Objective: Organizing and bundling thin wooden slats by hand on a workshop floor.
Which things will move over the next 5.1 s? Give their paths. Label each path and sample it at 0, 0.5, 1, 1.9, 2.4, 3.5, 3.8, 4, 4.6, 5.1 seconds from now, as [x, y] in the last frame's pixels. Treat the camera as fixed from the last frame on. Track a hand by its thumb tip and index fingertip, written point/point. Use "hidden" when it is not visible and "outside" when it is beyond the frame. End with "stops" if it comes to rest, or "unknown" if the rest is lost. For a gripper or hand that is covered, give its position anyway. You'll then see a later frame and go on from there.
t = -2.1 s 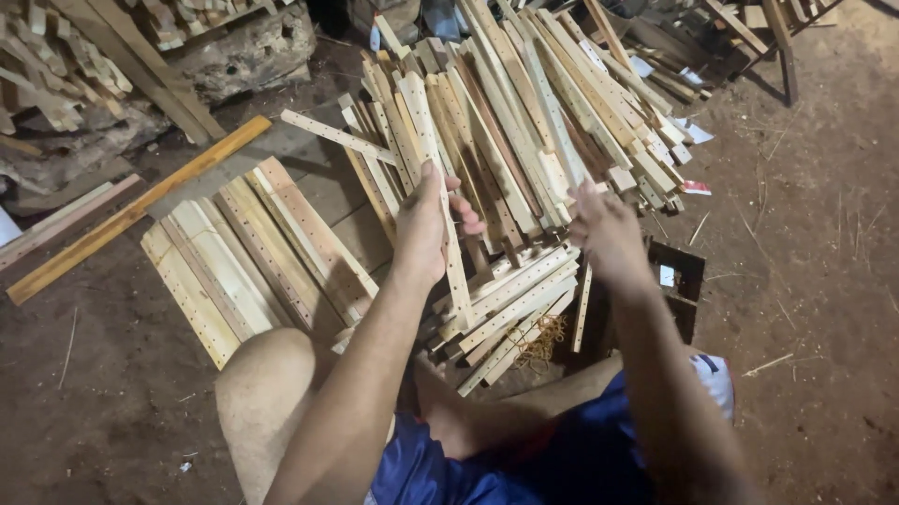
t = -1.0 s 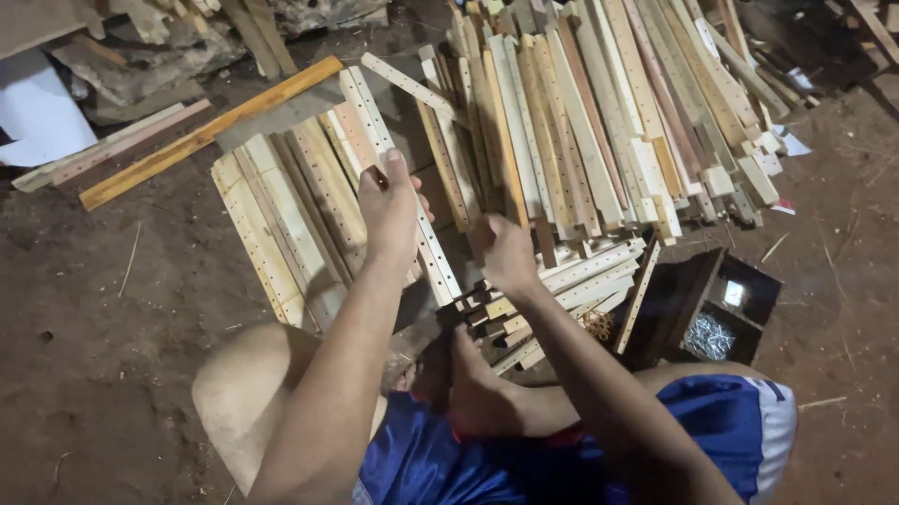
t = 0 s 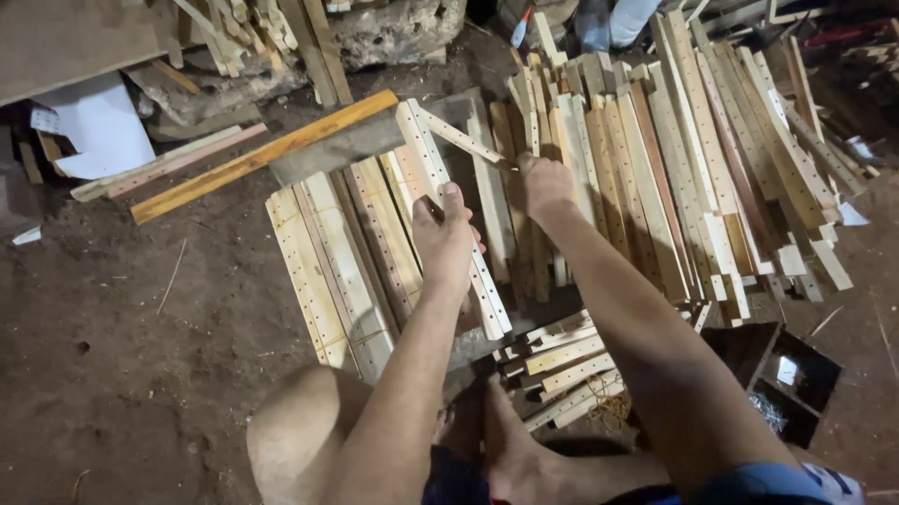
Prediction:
bundle of pale drilled slats: [454, 219] [448, 219] [443, 224] [439, 220] [445, 220] [487, 246] [486, 242] [485, 244] [499, 236] [536, 256]
short drilled wooden slat: [464, 140] [478, 170] [480, 135] [503, 152] [506, 127] [524, 135] [559, 228] [603, 205] [593, 237] [650, 382]
thin yellowish wooden slat: hidden hidden hidden [569, 152] [572, 153] [558, 207] stops
left hand: [444, 184]/[455, 208] [436, 186]/[447, 205] [428, 188]/[441, 208] [429, 188]/[437, 205] [429, 185]/[442, 205] [515, 239]/[505, 225] [507, 219]/[491, 221] [503, 223]/[489, 225] [522, 219]/[506, 220] [550, 232]/[543, 246]
right hand: [541, 180]/[530, 169] [541, 197]/[532, 190] [547, 191]/[539, 175] [538, 192]/[540, 188] [535, 172]/[539, 168] [542, 226]/[537, 212] [550, 219]/[549, 208] [557, 212]/[562, 199] [555, 278]/[549, 261] [597, 368]/[600, 376]

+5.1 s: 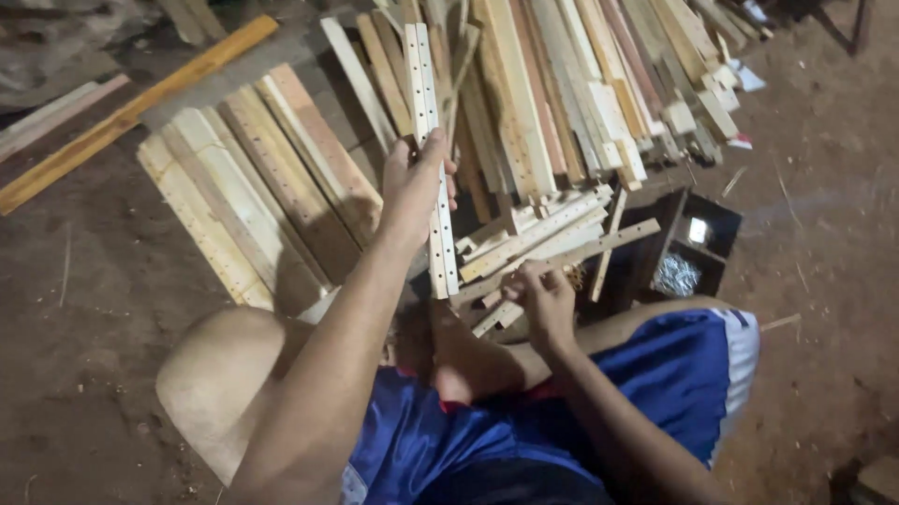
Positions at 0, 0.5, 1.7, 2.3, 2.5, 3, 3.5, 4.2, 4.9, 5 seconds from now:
bundle of pale drilled slats: [431, 161] [509, 188] [371, 152] [440, 159] [431, 164] [382, 177] [294, 148] [370, 135] [323, 126] [320, 126]
thin yellowish wooden slat: [455, 91] [455, 91] [473, 161] [467, 159] [449, 136] [395, 137] [292, 105] [377, 98] [321, 88] [318, 90]
whitish drilled wooden slat: [361, 91] [361, 91] [361, 91] [361, 91] [361, 91] [361, 91] [359, 98] [403, 67] [369, 112] [369, 112]
left hand: [437, 132]/[438, 150] [520, 167]/[511, 181] [371, 126]/[376, 142] [452, 141]/[433, 149] [435, 137]/[433, 153] [399, 153]/[392, 161] [302, 109]/[296, 132] [381, 100]/[378, 119] [335, 97]/[322, 113] [334, 96]/[321, 112]
right hand: [521, 265]/[526, 273] [550, 266]/[558, 274] [452, 233]/[439, 203] [469, 254]/[459, 217] [459, 258]/[450, 223] [424, 251]/[416, 217] [395, 177]/[407, 171] [461, 167]/[464, 166] [433, 171]/[457, 171] [422, 154]/[457, 147]

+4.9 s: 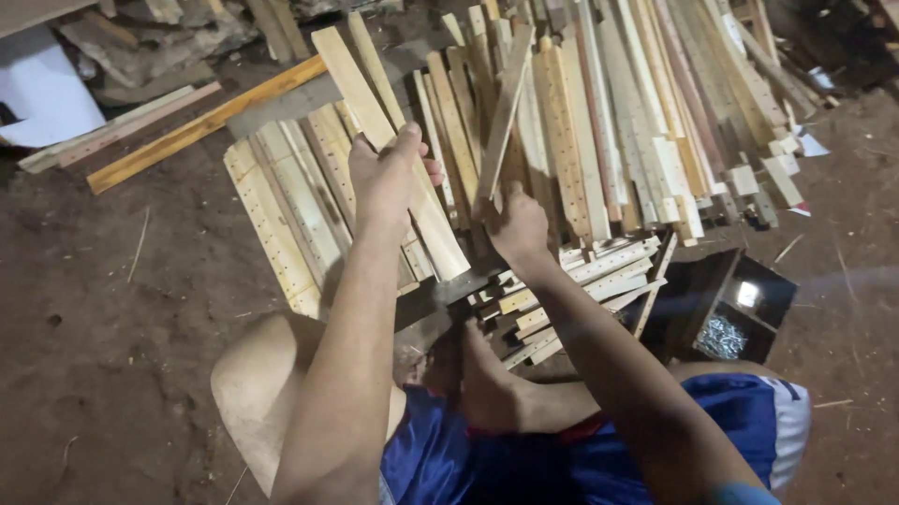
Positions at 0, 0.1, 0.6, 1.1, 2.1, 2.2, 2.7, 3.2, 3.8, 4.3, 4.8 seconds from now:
bundle of pale drilled slats: [392, 154] [389, 155] [453, 157] [492, 160] [373, 158] [385, 159] [462, 171] [524, 209] [527, 232] [504, 212] [541, 225]
thin yellowish wooden slat: [395, 119] [392, 121] [468, 128] [510, 139] [379, 135] [393, 134] [491, 169] [534, 202] hidden hidden hidden
tan wooden slat: [504, 119] [511, 111] [540, 80] [634, 70] [629, 57] [629, 57] [629, 57] [629, 57] [629, 57] hidden hidden
whitish drilled wooden slat: [435, 147] [435, 147] hidden hidden [424, 145] [449, 134] [514, 174] [554, 211] [554, 235] [532, 216] [581, 235]
left hand: [408, 129]/[391, 142] [407, 129]/[392, 141] [480, 132]/[461, 139] [515, 139]/[496, 145] [388, 135]/[375, 145] [407, 134]/[391, 143] [505, 164]/[481, 156] [542, 177]/[523, 186] [552, 210]/[534, 218] [523, 182]/[515, 193] [578, 203]/[558, 207]
right hand: [483, 203]/[507, 205] [474, 185]/[509, 181] [537, 176]/[546, 169] [623, 150]/[626, 151] [466, 214]/[462, 217] [498, 228]/[484, 226] [539, 281]/[509, 271] [528, 320]/[520, 303] [518, 336]/[520, 320] [650, 293]/[588, 269] [513, 354]/[529, 336]

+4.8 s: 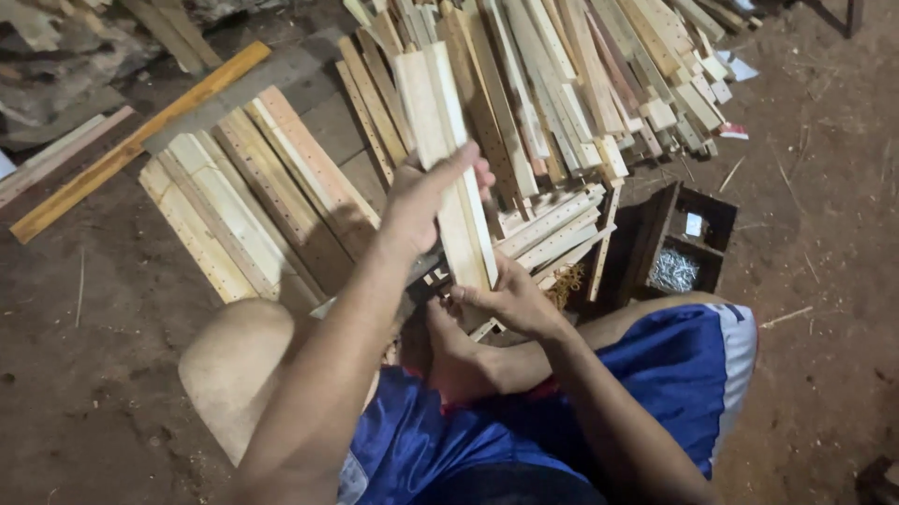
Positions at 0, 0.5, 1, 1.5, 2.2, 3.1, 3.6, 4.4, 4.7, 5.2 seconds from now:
bundle of pale drilled slats: [447, 171] [535, 242] [521, 224] [514, 223] [529, 245] [512, 225] [495, 238] [484, 186] [488, 262] [521, 226]
orange rubber band: hidden hidden hidden [586, 256] [570, 234] [591, 187] [545, 219] [455, 121] [410, 239] [475, 318]
left hand: [473, 141]/[462, 151] [570, 223]/[550, 227] [557, 202]/[538, 203] [549, 197]/[532, 197] [569, 241]/[568, 233] [561, 192]/[545, 209] [550, 234]/[528, 214] [486, 136]/[445, 116] [543, 299]/[525, 263] [548, 192]/[534, 198]
right hand: [446, 301]/[459, 282] [589, 258]/[591, 253] [579, 257]/[590, 261] [586, 253]/[589, 254] [611, 193]/[598, 206] [640, 182]/[606, 193] [566, 161]/[580, 200] [509, 283]/[519, 284] [549, 303]/[546, 280] [582, 252]/[587, 254]

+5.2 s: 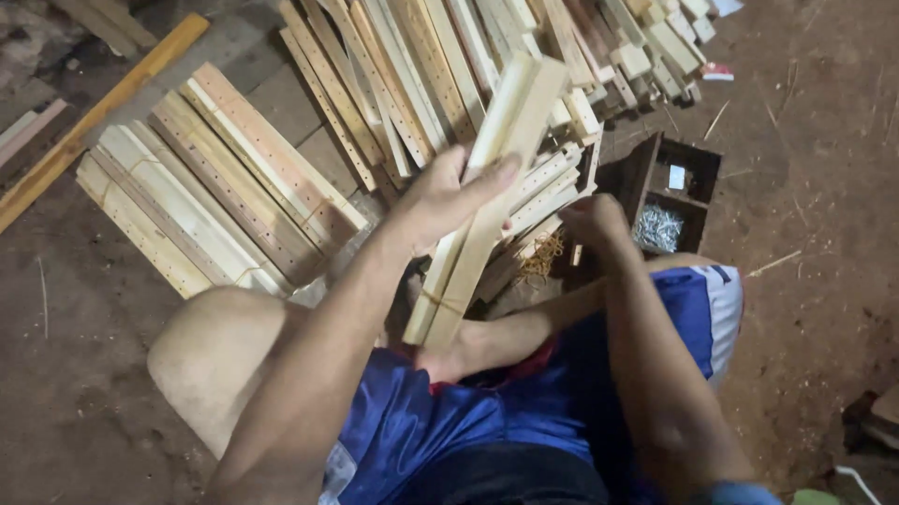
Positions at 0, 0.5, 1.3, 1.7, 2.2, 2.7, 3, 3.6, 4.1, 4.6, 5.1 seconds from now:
bundle of pale drilled slats: [485, 201] [467, 189] [461, 186] [495, 207] [492, 241] [445, 195] [471, 190] [436, 197] [397, 211] [389, 195] [376, 200]
orange rubber band: [444, 302] [455, 282] [428, 281] [451, 306] hidden hidden hidden hidden hidden [471, 263] [431, 281]
orange rubber band: hidden hidden [574, 207] [545, 187] [569, 161] [457, 124] [523, 120] [449, 138] [392, 133] [336, 128] [340, 123]
left hand: [507, 162]/[497, 169] [492, 159]/[480, 171] [495, 169]/[477, 169] [534, 205]/[522, 190] [519, 270]/[539, 240] [499, 155]/[487, 155] [504, 186]/[497, 197] [474, 173]/[458, 165] [346, 78]/[335, 64] [271, 59]/[273, 61] [350, 101]/[356, 111]
right hand: [561, 219]/[566, 220] [542, 242]/[557, 241] [580, 201]/[584, 208] [542, 178]/[539, 184] [587, 141]/[559, 138] [601, 185]/[562, 178] [644, 100]/[586, 127] [520, 159]/[516, 135] [435, 301]/[436, 290] [578, 224]/[517, 205] [405, 302]/[407, 287]

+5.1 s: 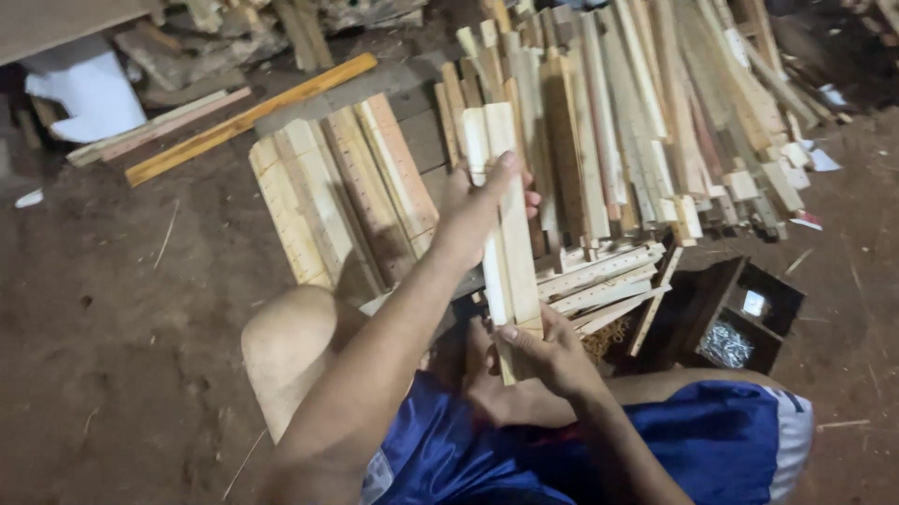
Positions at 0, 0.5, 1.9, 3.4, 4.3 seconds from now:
bundle of pale drilled slats: [503, 238] [381, 179] [331, 185] [343, 170] [343, 170]
golden drilled wooden slat: [448, 133] [448, 133] [448, 133] [440, 146] [405, 88]
left hand: [505, 152]/[500, 160] [341, 167]/[322, 159] [354, 188]/[324, 176] [433, 146]/[422, 149] [438, 117]/[440, 117]
right hand: [490, 336]/[492, 323] [413, 265]/[434, 233] [369, 241]/[389, 208] [481, 193]/[478, 207] [481, 230]/[498, 236]

